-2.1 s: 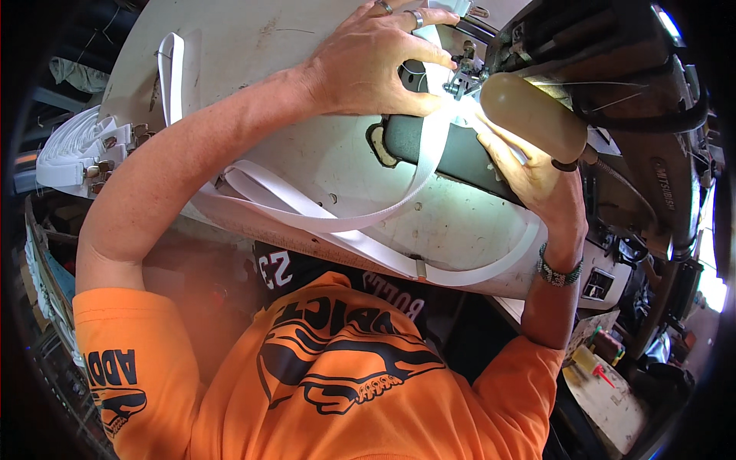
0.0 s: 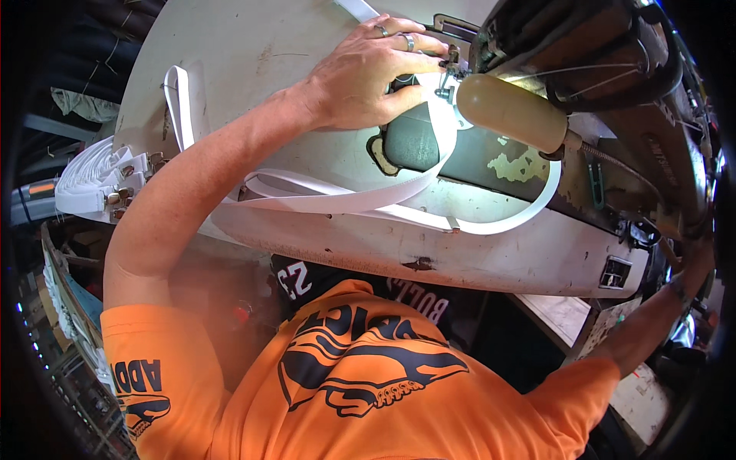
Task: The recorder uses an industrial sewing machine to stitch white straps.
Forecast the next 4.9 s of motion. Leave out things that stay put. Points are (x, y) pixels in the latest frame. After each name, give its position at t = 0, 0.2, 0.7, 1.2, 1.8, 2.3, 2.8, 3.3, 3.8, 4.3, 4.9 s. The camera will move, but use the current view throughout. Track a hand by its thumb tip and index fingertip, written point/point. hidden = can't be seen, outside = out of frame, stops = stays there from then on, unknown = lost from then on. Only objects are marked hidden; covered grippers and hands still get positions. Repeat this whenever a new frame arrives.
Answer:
white suspender strap with metal clips: (443, 121) (472, 125) (472, 125) (457, 123) (461, 125) (460, 121) (460, 116) (477, 110) (460, 110) (470, 115) (473, 114)
left hand: (432, 89)/(455, 76) (439, 91)/(462, 76) (442, 91)/(461, 75) (426, 90)/(447, 73) (408, 100)/(427, 75) (437, 88)/(454, 75) (444, 90)/(443, 72) (453, 112)/(430, 92) (452, 117)/(434, 102) (451, 115)/(438, 103) (453, 110)/(433, 105)

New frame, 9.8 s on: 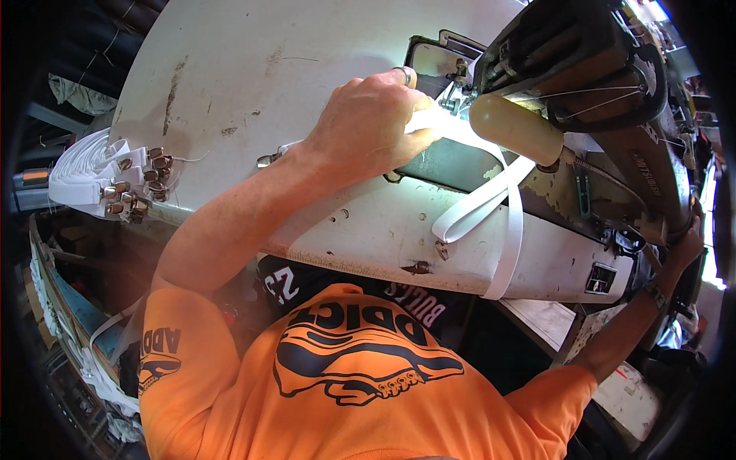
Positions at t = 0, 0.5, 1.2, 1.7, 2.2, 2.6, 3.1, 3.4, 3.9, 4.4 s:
white suspender strap with metal clips: (453, 127) (459, 149) (429, 187) (411, 211) (412, 188) (406, 214) (381, 247) (385, 249) (391, 245) (393, 243)
left hand: (430, 134)/(423, 113) (435, 159)/(432, 135) (406, 199)/(412, 173) (383, 222)/(395, 196) (382, 194)/(405, 163) (376, 219)/(412, 198) (356, 245)/(392, 228) (362, 250)/(395, 229) (369, 243)/(388, 225) (373, 242)/(379, 219)
right hand: (691, 211)/(689, 195) (707, 250)/(704, 241) (686, 195)/(681, 186) (703, 179)/(703, 168) (693, 195)/(694, 188) (690, 209)/(687, 192) (664, 235)/(660, 231) (655, 230)/(647, 231) (554, 183)/(547, 178) (559, 146)/(520, 146)

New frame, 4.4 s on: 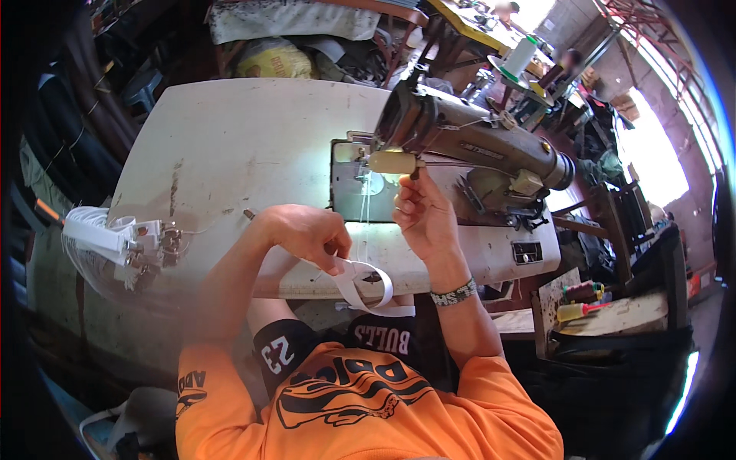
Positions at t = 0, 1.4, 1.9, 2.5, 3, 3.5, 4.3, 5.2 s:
white suspender strap with metal clips: (348, 276) (337, 245) (305, 250) (305, 244) (318, 223) (326, 224) (332, 236) (352, 218)
green-handled thread snips: (470, 194) hidden (367, 230) (371, 237) (342, 227) (379, 221) (350, 240) (370, 228)
left hand: (335, 277)/(334, 265) (300, 232)/(296, 233) (295, 239)/(288, 242) (292, 230)/(292, 238) (317, 212)/(313, 220) (317, 210)/(314, 218) (325, 237)/(324, 209) (348, 201)/(342, 205)
right hand: (427, 172)/(404, 183) (365, 221)/(360, 216) (357, 233)/(356, 223) (346, 240)/(344, 235) (333, 228)/(339, 227) (367, 223)/(374, 221) (346, 249)/(347, 252) (369, 234)/(369, 216)

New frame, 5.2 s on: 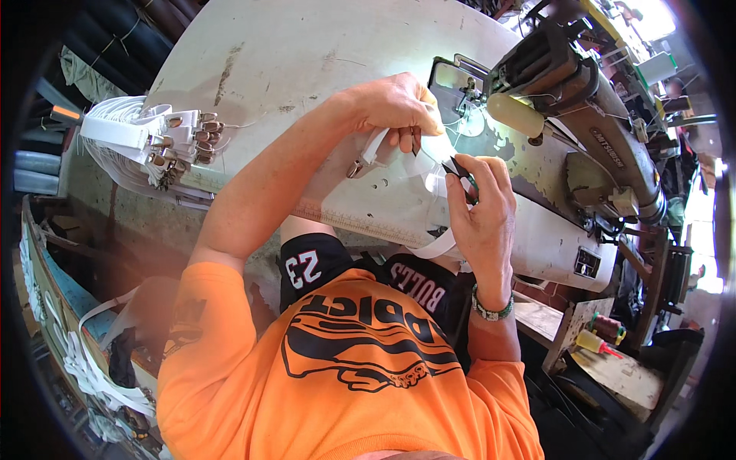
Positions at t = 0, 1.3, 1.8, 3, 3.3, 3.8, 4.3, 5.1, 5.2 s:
white suspender strap with metal clips: (437, 153) (437, 153) (439, 154) (440, 158) (438, 155) (441, 159) (443, 169) (424, 162) (437, 159)
green-handled thread snips: (462, 179) (452, 199) (471, 177) (483, 199) (471, 178) (509, 185) (539, 191) (547, 201) (547, 201)
left hand: (439, 133)/(429, 134) (440, 132)/(430, 133) (443, 134)/(433, 133) (442, 138)/(433, 136) (440, 136)/(432, 135) (443, 135)/(436, 133) (441, 155)/(446, 146) (414, 167)/(405, 168) (421, 162)/(409, 163)
right hand: (453, 180)/(460, 160) (434, 200)/(435, 187) (457, 170)/(465, 159) (456, 177)/(460, 159) (439, 172)/(458, 152) (510, 331)/(504, 317) (522, 184)/(540, 165) (455, 165)/(463, 149) (483, 162)/(503, 140)

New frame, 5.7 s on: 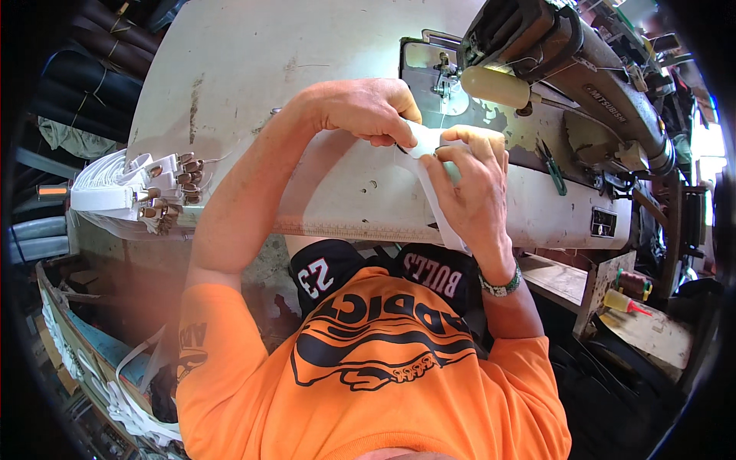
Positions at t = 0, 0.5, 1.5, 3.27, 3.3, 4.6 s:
white suspender strap with metal clips: (424, 141) (428, 145) (408, 301) (409, 101) (411, 104) (354, 120)
left hand: (412, 148)/(400, 153) (415, 147)/(403, 153) (353, 325)/(344, 297) (408, 74)/(395, 65) (418, 75)/(407, 63) (363, 152)/(322, 127)
right hand: (431, 161)/(443, 157) (460, 170)/(463, 167) (421, 321)/(393, 261) (453, 98)/(459, 98) (455, 101)/(462, 101) (436, 155)/(446, 149)

